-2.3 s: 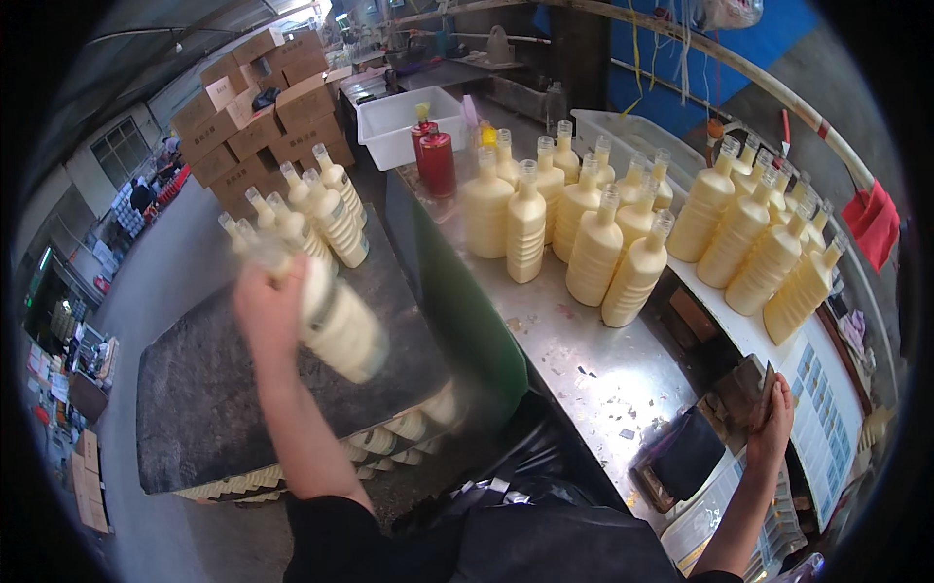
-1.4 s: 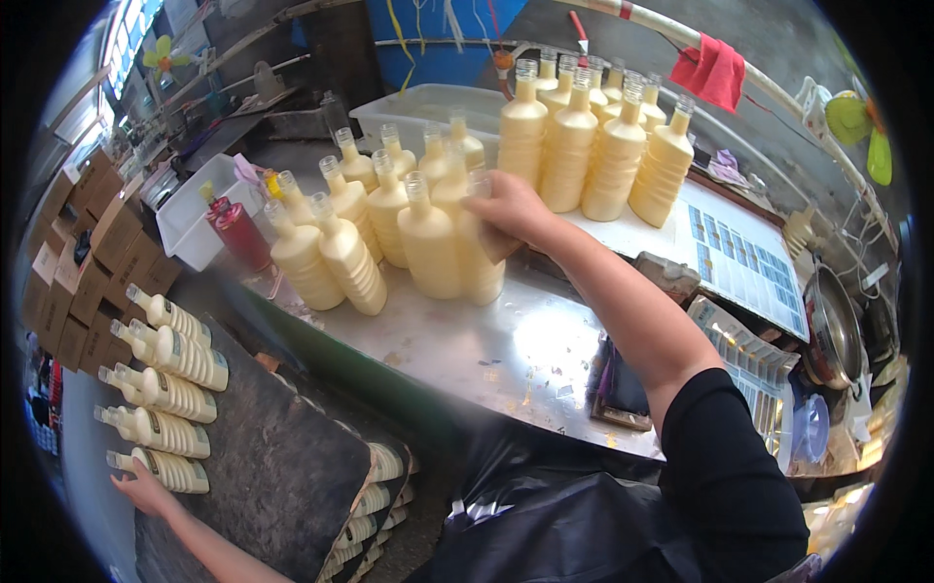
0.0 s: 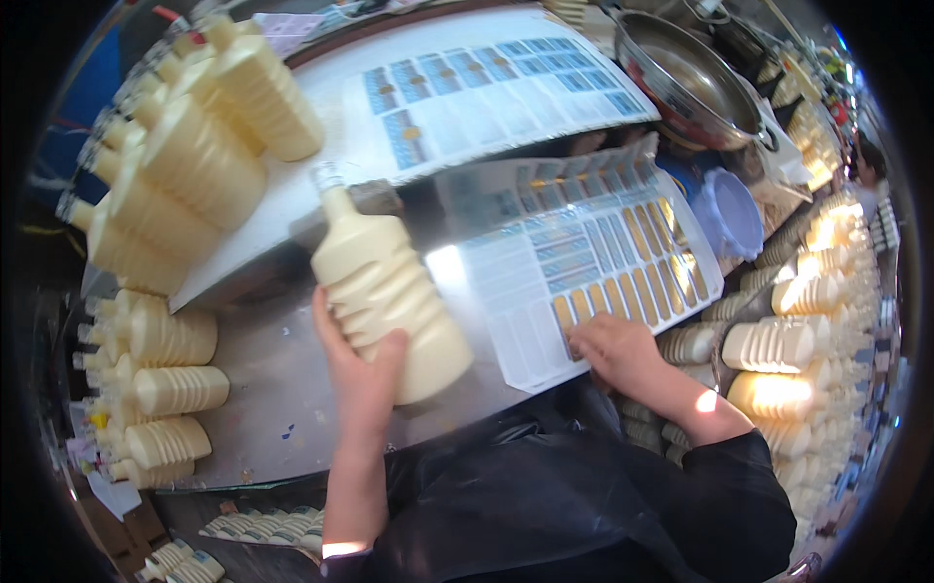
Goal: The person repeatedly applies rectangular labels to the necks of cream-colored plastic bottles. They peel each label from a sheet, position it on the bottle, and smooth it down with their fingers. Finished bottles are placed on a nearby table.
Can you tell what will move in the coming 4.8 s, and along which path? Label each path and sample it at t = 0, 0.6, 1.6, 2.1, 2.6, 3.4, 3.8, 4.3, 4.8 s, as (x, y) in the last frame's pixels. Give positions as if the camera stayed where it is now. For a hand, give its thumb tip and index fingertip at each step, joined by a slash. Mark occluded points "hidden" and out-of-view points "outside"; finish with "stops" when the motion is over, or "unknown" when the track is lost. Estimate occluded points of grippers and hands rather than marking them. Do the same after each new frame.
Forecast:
brown scraper card: hidden hidden (494, 346) (459, 301) (451, 303) (447, 313) (447, 316) (448, 315) (461, 295)
gold strip label: (565, 324) (561, 334) (377, 300) (373, 260) (371, 263) (367, 272) stops
left hand: (394, 329)/(320, 286) (395, 346)/(332, 310) (355, 285)/(360, 290) (349, 271)/(337, 282) (345, 273)/(325, 274) (354, 276)/(327, 252) stops
right hand: (573, 346)/(570, 330) (574, 379)/(568, 362) (417, 297)/(412, 292) (399, 235)/(409, 242) (397, 236)/(400, 230) (378, 248)/(377, 232) (382, 253)/(377, 234) (383, 253)/(378, 235) (393, 227)/(376, 229)

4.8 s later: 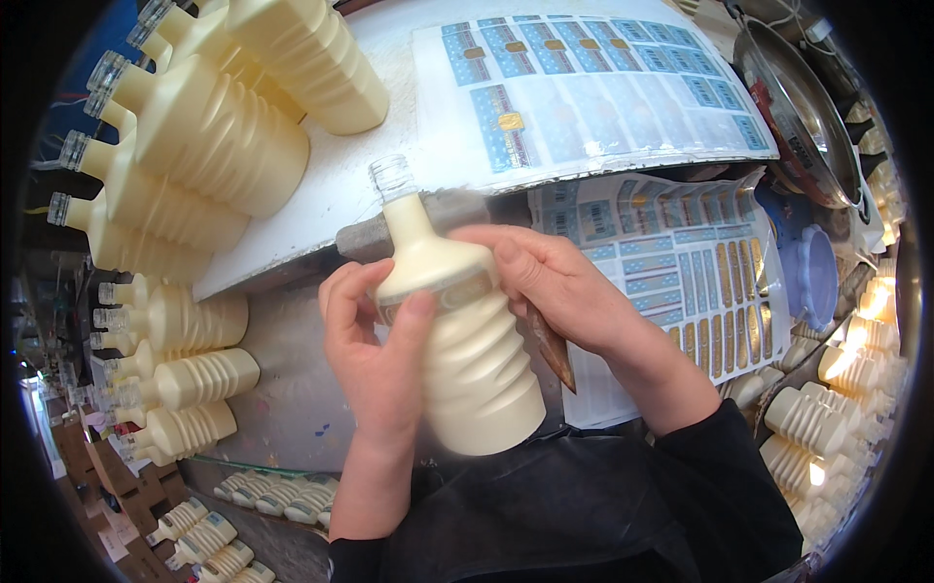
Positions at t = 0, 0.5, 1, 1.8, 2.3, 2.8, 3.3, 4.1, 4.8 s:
brown scraper card: (552, 350) (540, 363) (538, 364) (545, 361) (549, 359) (536, 359) (535, 358) (551, 351) (532, 361)
left hand: (425, 300)/(389, 267) (424, 300)/(388, 267) (423, 298)/(389, 266) (414, 295)/(393, 264) (402, 284)/(393, 257) (421, 278)/(395, 255) (420, 281)/(394, 256) (380, 285)/(385, 252) (382, 286)/(386, 255)
right hand: (481, 253)/(454, 240) (472, 265)/(450, 244) (475, 266)/(453, 243) (527, 279)/(522, 238) (486, 267)/(470, 248) (465, 278)/(455, 250) (467, 277)/(455, 249) (481, 265)/(451, 240) (470, 273)/(447, 247)

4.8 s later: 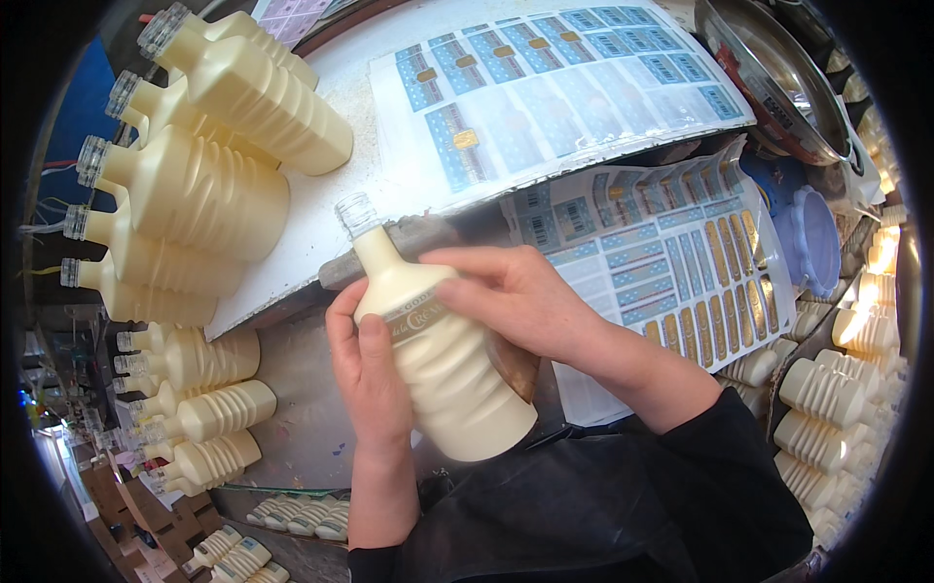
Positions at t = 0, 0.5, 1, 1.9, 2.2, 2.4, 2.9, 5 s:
brown scraper card: (515, 367) (530, 358) (493, 373) (519, 363) (519, 362) (509, 364) (513, 363) (512, 338)
gold strip label: (413, 319) (409, 320) (410, 318) (406, 319) (416, 314) (423, 308) (435, 301) (428, 303)
left hand: (365, 313)/(369, 283) (331, 326)/(354, 287) (361, 316)/(374, 285) (314, 348)/(363, 285) (343, 329)/(372, 285) (388, 307)/(393, 286) (379, 306)/(397, 282) (379, 303)/(381, 285)
right hand: (444, 291)/(424, 269) (464, 286)/(429, 266) (418, 305)/(442, 268) (449, 278)/(427, 260) (437, 303)/(446, 255) (423, 311)/(449, 252) (436, 303)/(456, 254) (461, 262)/(454, 247)

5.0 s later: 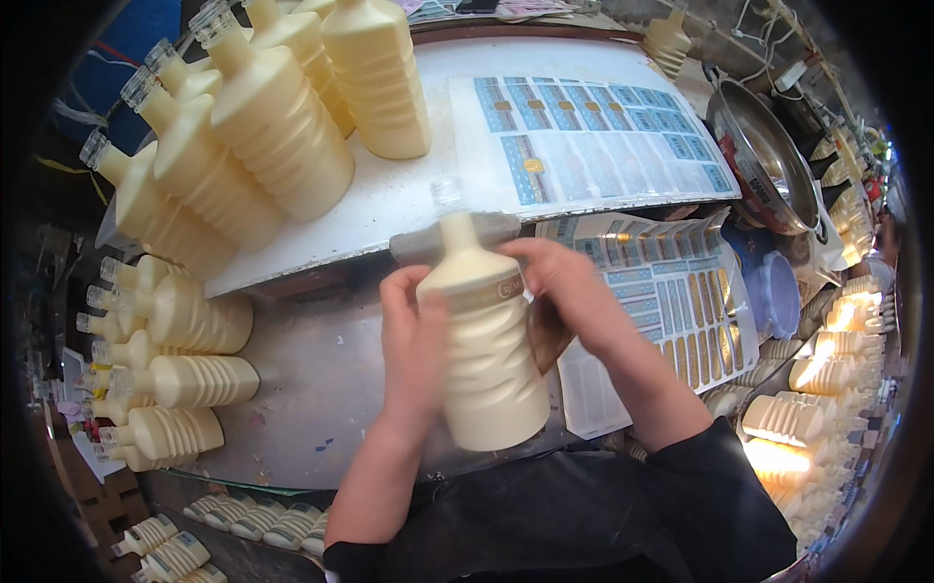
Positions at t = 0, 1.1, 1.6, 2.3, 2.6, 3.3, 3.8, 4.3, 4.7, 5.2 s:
brown scraper card: (547, 335) (487, 234) (490, 238) (453, 248) (452, 234) (458, 237) (530, 219) (507, 238) (508, 234) (509, 229)
left hand: (431, 287)/(428, 274) (393, 305)/(421, 284) (427, 298)/(430, 284) (399, 300)/(431, 283) (447, 285)/(429, 276) (502, 358)/(426, 283) (488, 360)/(400, 289) (504, 373)/(447, 308) (521, 358)/(455, 312) (514, 367)/(440, 287)
right hand: (518, 262)/(505, 252) (494, 232)/(506, 172) (505, 242)/(498, 189) (467, 252)/(455, 208) (473, 254)/(459, 206) (478, 254)/(472, 198) (536, 231)/(536, 180) (520, 238)/(519, 190) (427, 236)/(430, 224) (518, 232)/(512, 186)

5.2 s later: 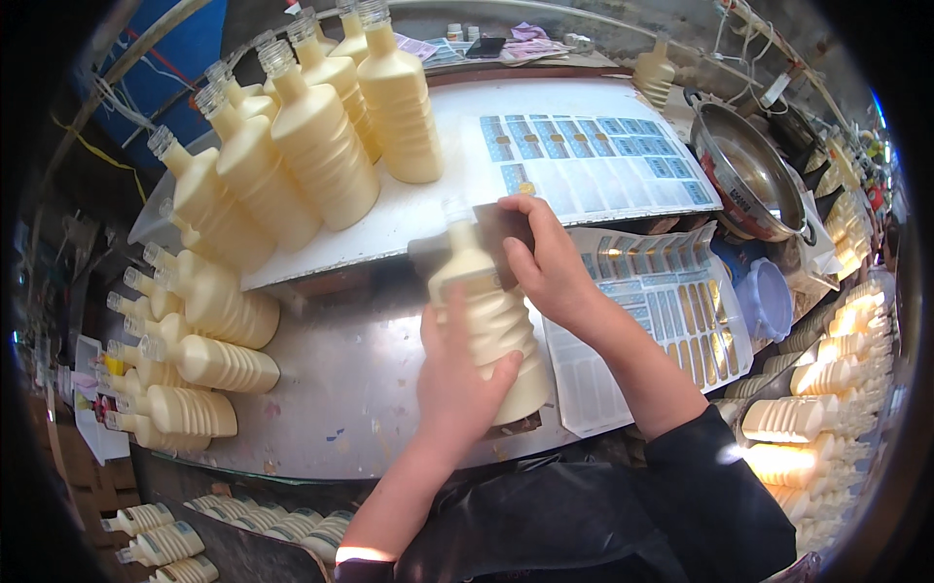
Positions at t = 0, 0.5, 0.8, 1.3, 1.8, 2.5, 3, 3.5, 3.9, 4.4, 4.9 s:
brown scraper card: (504, 238) (513, 237) (528, 249) (550, 268) (568, 285) (561, 374) (550, 440) stops
blue label with gold emblem: (518, 181) (518, 181) (521, 188) (527, 200) (532, 212) (500, 401) stops
left hand: (509, 359)/(446, 286) (497, 356)/(419, 293) (495, 342)/(436, 291) (492, 388)/(432, 332) (499, 410)/(430, 359) (474, 385)/(438, 351) (475, 383)/(437, 348) (480, 387)/(438, 348) (486, 387)/(440, 350) (458, 393)/(431, 350) unknown
right hand: (511, 239)/(506, 203) (520, 247)/(521, 204) (474, 290)/(457, 269) (505, 236)/(497, 234) (552, 238)/(543, 229) (552, 403)/(538, 393) (514, 387)/(525, 338) (514, 387)/(526, 336) (517, 386)/(527, 338) (528, 383)/(525, 338) (521, 382)/(531, 329)

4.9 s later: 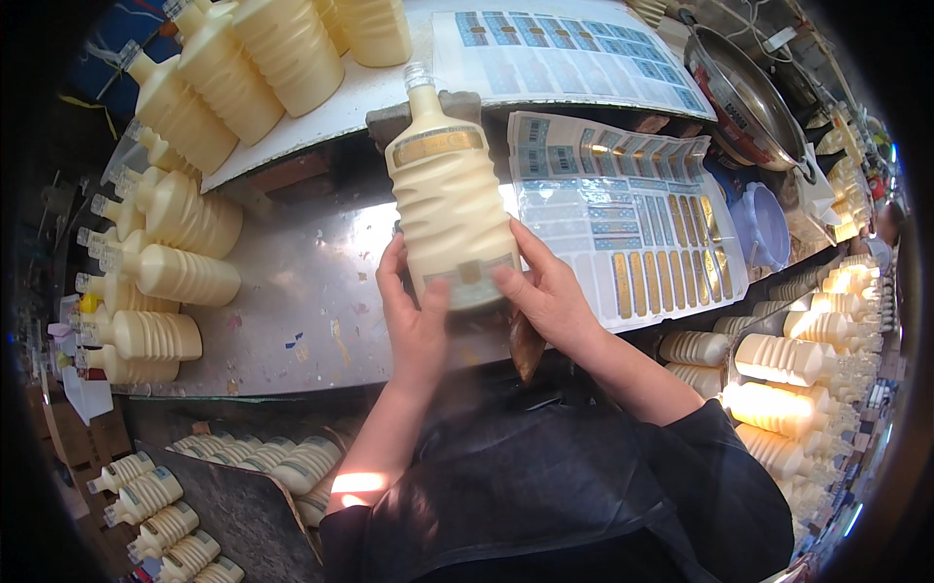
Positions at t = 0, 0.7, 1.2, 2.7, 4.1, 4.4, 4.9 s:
brown scraper card: (525, 344) (545, 324) (561, 323) (554, 331) (527, 344) (527, 344) (542, 316)
blue label with gold emblem: (468, 281) (470, 280) (489, 274) (474, 280) stops
right hand: (493, 267)/(507, 215) (520, 242)/(507, 219) (535, 242)/(508, 232) (529, 254)/(505, 236) (493, 270)/(497, 240) (492, 271)/(498, 242) (529, 236)/(508, 236)

